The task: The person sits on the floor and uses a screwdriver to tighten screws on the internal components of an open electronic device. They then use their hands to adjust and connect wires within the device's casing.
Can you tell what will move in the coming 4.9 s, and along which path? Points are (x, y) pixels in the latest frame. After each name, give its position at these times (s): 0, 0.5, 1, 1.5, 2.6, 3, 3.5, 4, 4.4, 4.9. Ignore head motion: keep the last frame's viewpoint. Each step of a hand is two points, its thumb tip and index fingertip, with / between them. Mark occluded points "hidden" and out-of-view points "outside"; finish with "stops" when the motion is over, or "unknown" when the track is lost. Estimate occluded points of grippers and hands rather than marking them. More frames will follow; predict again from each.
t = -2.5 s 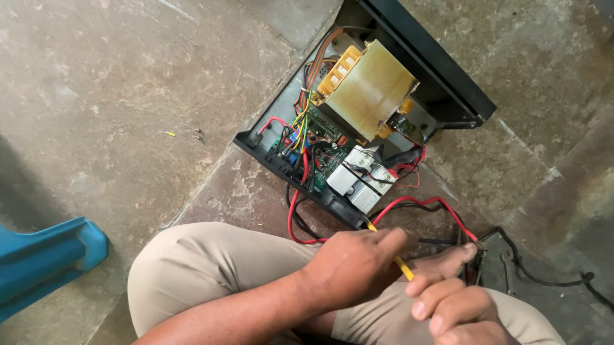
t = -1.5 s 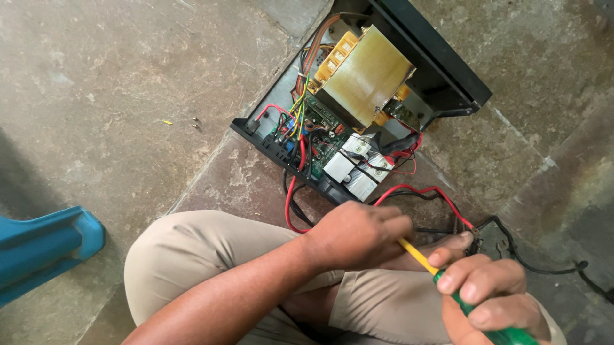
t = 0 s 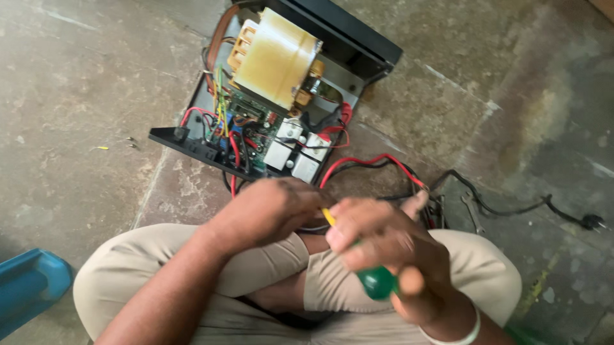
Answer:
green-handled screwdriver with yellow shaft: (338, 228) (345, 212) (338, 205) (400, 202) (547, 149) (559, 152) (561, 151) (548, 144) (527, 141) (474, 147)
left hand: (319, 218)/(330, 203) (318, 201)/(313, 187) (321, 196)/(309, 186) (313, 188)/(323, 177) (348, 178)/(366, 154) (315, 173)/(306, 170) (308, 147)/(304, 140) (313, 163)/(305, 156) (322, 181)/(316, 176) (117, 122)/(113, 123)
right hand: (415, 290)/(356, 256) (369, 261)/(336, 194) (335, 232)/(330, 203) (388, 210)/(385, 183) (536, 153)/(544, 119) (548, 156)/(558, 125) (551, 155)/(562, 123) (540, 147)/(539, 118) (517, 140)/(524, 115) (453, 149)/(462, 124)

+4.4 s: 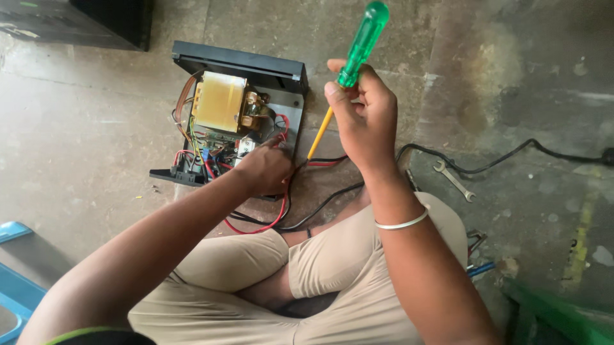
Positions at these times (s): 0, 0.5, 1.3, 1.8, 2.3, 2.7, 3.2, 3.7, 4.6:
green-handled screwdriver with yellow shaft: (344, 84) (314, 104) (270, 116) (274, 118) (274, 119) (276, 121) (269, 122) (278, 129) (281, 129)
left hand: (282, 182)/(278, 180) (134, 169)/(137, 172) (233, 150)/(233, 136) (272, 143)/(273, 132) (272, 144)/(272, 136) (273, 145)/(272, 136) (270, 147)/(273, 124) (279, 146)/(273, 139) (280, 147)/(274, 136)
right hand: (328, 86)/(331, 67) (298, 110)/(298, 91) (258, 123)/(257, 104) (251, 130)/(246, 108) (253, 130)/(245, 110) (258, 132)/(243, 109) (247, 139)/(233, 107) (264, 105)/(249, 139) (265, 148)/(262, 134)

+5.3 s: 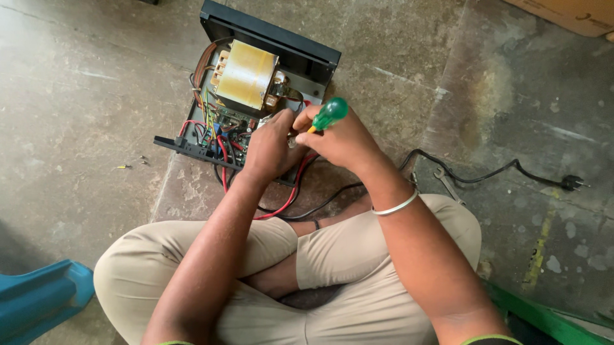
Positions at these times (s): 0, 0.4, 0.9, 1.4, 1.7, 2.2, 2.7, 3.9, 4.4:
green-handled screwdriver with yellow shaft: (319, 123) (323, 115) (323, 115) (325, 115) (327, 113) (333, 100) (304, 65) outside outside
left hand: (305, 144)/(292, 130) (302, 142)/(296, 130) (305, 142)/(305, 131) (306, 138)/(298, 128) (307, 141)/(307, 129) (309, 139)/(306, 130) (298, 128)/(291, 118) (1, 170)/outside (6, 152)/outside
right hand: (302, 140)/(301, 128) (301, 137)/(304, 128) (303, 137)/(307, 126) (304, 136)/(309, 124) (312, 133)/(308, 124) (316, 140)/(312, 128) (311, 143)/(312, 135) (177, 190)/(175, 185) (174, 208)/(173, 198)

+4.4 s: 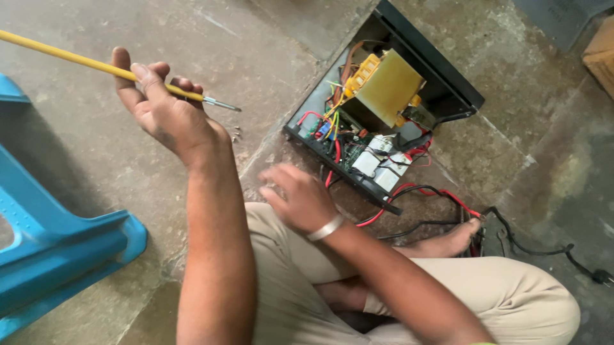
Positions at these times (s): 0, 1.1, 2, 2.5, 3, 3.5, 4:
green-handled screwdriver with yellow shaft: (77, 58) outside (293, 52) (314, 75) (361, 101) stops
open black electronic device with transformer: (382, 109) (382, 105) (395, 99) (399, 105) (397, 110) (387, 132) (389, 133)
left hand: (136, 72)/(119, 52) (211, 75)/(225, 76) (274, 109)/(272, 92) (282, 114)/(276, 96) (333, 180)/(328, 167) (340, 210)/(341, 207) (359, 110)/(359, 85)
right hand: (269, 193)/(268, 182) (400, 202)/(375, 170) (374, 197)/(373, 167) (420, 187)/(431, 163) (424, 200)/(433, 186) (439, 207)/(444, 197) (410, 211)/(412, 225)

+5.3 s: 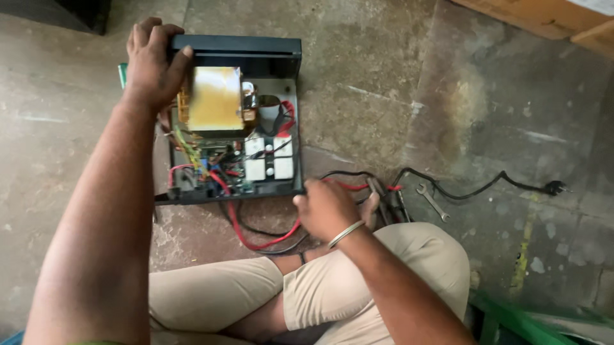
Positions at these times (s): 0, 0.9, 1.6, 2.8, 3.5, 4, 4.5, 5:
thin red and black wire pair: (282, 146) (293, 153) (291, 152) (261, 149) (281, 154) (281, 151) (278, 157) (277, 156)
left hand: (187, 55)/(176, 30) (284, 229)/(278, 186) (277, 239)/(273, 201) (217, 172)/(217, 152) (214, 152)/(213, 158) (223, 151)/(219, 152) (227, 149)/(217, 147) (221, 155)/(219, 158)
right hand: (298, 195)/(312, 193) (304, 161)/(310, 154) (308, 163)/(300, 162) (283, 157)/(271, 151) (296, 164)/(287, 150) (291, 156)/(291, 141) stops

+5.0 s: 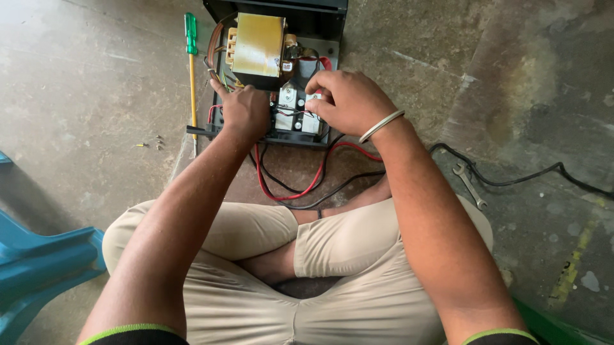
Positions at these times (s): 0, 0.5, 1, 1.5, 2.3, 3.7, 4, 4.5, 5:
thin red and black wire pair: (305, 111) (308, 109) (310, 109) (310, 108) (313, 108) (308, 97) (300, 98) (299, 96) (315, 106)
left hand: (256, 109)/(255, 113) (254, 109)/(252, 111) (260, 115)/(254, 109) (260, 105)/(259, 106) (259, 106)/(264, 105) (234, 101)/(238, 75) (229, 96)/(233, 66) (231, 92)/(234, 66) (246, 111)/(248, 101)
right hand: (309, 106)/(313, 92) (312, 102)/(316, 91) (316, 102)/(318, 92) (316, 103)/(316, 90) (318, 102)/(320, 88) (325, 94)/(328, 82) (325, 95)/(328, 83) (325, 95)/(328, 84) (338, 93)/(340, 83)

